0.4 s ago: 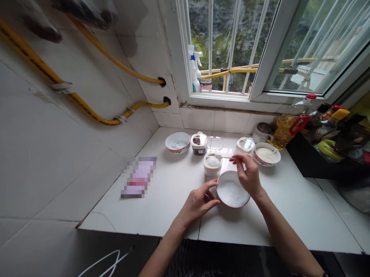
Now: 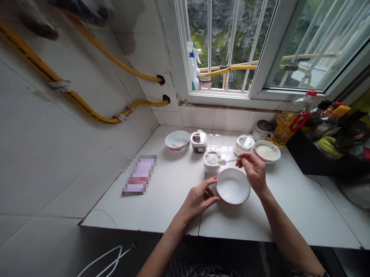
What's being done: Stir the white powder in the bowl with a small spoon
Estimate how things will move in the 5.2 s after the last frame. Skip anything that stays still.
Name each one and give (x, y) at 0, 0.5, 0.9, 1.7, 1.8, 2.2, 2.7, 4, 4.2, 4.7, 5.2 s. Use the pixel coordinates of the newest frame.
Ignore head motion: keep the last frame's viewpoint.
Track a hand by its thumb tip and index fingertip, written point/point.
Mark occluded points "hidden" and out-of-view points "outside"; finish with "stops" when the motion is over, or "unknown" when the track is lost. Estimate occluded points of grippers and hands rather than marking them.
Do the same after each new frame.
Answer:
small white plastic spoon: (228, 162) (227, 183) (231, 179) (221, 157) (221, 157) (231, 177) (226, 180) (226, 156) (230, 165) (230, 182) (228, 181)
right hand: (242, 158)/(238, 158) (233, 176)/(228, 181) (240, 170)/(236, 171) (232, 161)/(225, 162) (233, 162)/(226, 162) (238, 169)/(235, 173) (234, 172)/(229, 177) (238, 160)/(233, 160) (243, 161)/(239, 161) (236, 173)/(231, 178) (236, 173)/(231, 177)

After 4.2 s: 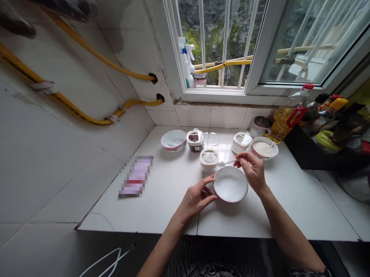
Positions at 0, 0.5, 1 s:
small white plastic spoon: (227, 163) (227, 180) (226, 179)
right hand: (240, 158)/(235, 159) (233, 171)/(228, 176) (233, 170)/(229, 175)

